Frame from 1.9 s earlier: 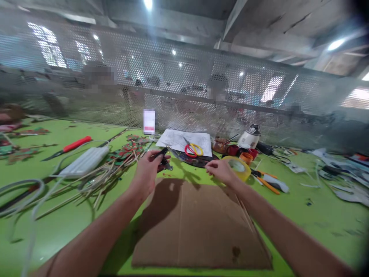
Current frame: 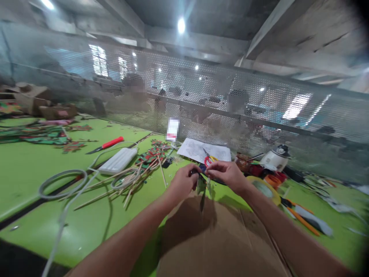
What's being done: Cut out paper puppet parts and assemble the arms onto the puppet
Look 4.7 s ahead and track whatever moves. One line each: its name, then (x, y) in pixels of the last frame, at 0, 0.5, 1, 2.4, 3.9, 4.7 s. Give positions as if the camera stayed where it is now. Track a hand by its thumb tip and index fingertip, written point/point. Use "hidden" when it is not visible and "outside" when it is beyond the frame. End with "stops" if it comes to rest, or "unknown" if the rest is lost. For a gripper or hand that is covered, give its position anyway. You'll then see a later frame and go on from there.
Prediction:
black jointed paper puppet: (201, 183) (221, 213) (219, 213) (223, 226) (227, 232) (226, 207)
left hand: (199, 178)/(203, 174) (230, 196)/(222, 208) (218, 196)/(216, 204) (221, 200)/(217, 209) (230, 203)/(230, 214) (224, 196)/(220, 196)
right hand: (208, 171)/(206, 173) (227, 197)/(219, 199) (223, 195)/(220, 197) (225, 197)/(222, 207) (234, 200)/(226, 205) (229, 197)/(225, 199)

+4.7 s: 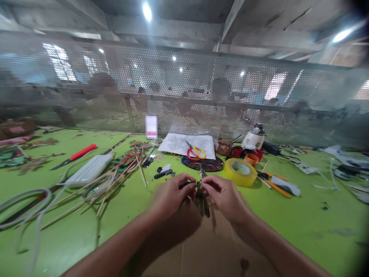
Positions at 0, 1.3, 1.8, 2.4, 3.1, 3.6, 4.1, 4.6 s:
black jointed paper puppet: (201, 194) (202, 190) (200, 191) (206, 202) (202, 206) stops
left hand: (198, 185)/(197, 185) (193, 187)/(196, 185) (196, 185)/(195, 186) (199, 188)/(200, 189) (197, 196)/(200, 185) (196, 195)/(198, 193) (196, 195)/(197, 199) (196, 192)/(198, 192)
right hand: (204, 184)/(200, 187) (207, 183)/(206, 188) (207, 184)/(206, 189) (205, 186)/(203, 189) (205, 186)/(203, 191) stops

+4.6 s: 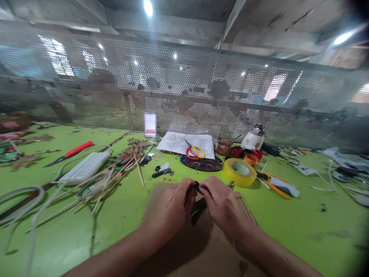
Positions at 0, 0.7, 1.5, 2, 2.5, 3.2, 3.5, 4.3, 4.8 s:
left hand: (195, 192)/(196, 192) (193, 198)/(193, 202) unknown

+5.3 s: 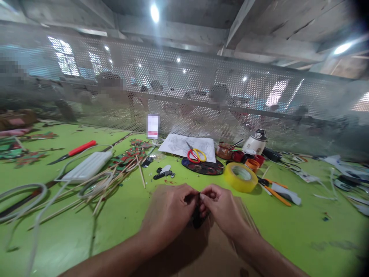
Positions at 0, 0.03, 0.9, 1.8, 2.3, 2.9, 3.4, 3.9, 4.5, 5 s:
black jointed paper puppet: (197, 213) (197, 213) (202, 209) (200, 216) (200, 218) (204, 220) (202, 217) (204, 218) (204, 217) (204, 222)
left hand: (196, 196)/(198, 201) (196, 196)/(198, 201) (190, 177)/(192, 181) (192, 199)/(189, 197) (192, 203)/(192, 197) (200, 197)/(200, 194) (198, 202)/(199, 198) (198, 203)/(202, 200) (196, 200)/(203, 200) (196, 201)/(201, 204)
right hand: (199, 195)/(200, 197) (199, 195)/(200, 196) (204, 189)/(208, 191) (207, 209)/(207, 210) (208, 213)/(207, 213) (204, 206)/(206, 209) stops

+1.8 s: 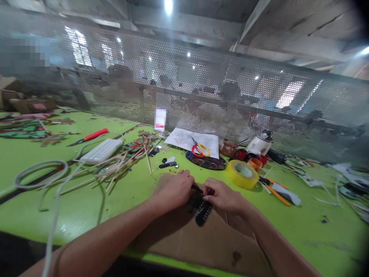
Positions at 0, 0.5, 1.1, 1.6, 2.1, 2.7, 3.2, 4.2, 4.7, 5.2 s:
black jointed paper puppet: (200, 204) (200, 206) (204, 207) (202, 204) (204, 205) (204, 204) (203, 208) (204, 206) (207, 212) (208, 216)
left hand: (194, 189)/(190, 187) (193, 191)/(193, 187) (202, 187)/(201, 184) (200, 190)/(200, 188) (199, 192)/(203, 190) (197, 189)/(204, 189) (197, 189)/(202, 193) (198, 189)/(200, 188) (200, 192)/(199, 195) unknown
right hand: (207, 199)/(206, 199) (207, 202)/(207, 202) (204, 194)/(206, 197) (203, 192)/(204, 195) (204, 193)/(206, 197) (204, 192)/(206, 195) (202, 193)/(204, 197) (202, 188)/(202, 193) (204, 195)/(204, 199) (205, 202)/(207, 204)

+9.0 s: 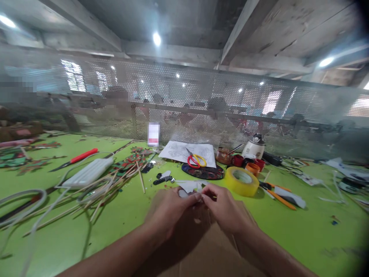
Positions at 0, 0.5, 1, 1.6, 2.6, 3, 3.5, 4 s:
black jointed paper puppet: (193, 189) (191, 185) (202, 180) (203, 181) (201, 181) (204, 190) (194, 191) (186, 198)
left hand: (203, 196)/(195, 195) (199, 196)/(195, 191) (207, 199)/(199, 191) (192, 200)/(200, 187) (188, 179)/(186, 180) unknown
right hand: (202, 195)/(199, 200) (197, 191)/(202, 198) (197, 194)/(199, 199) (203, 187)/(208, 193) (210, 174)/(207, 181) (203, 188)/(203, 189) (197, 196)/(199, 205) (198, 201)/(202, 210)

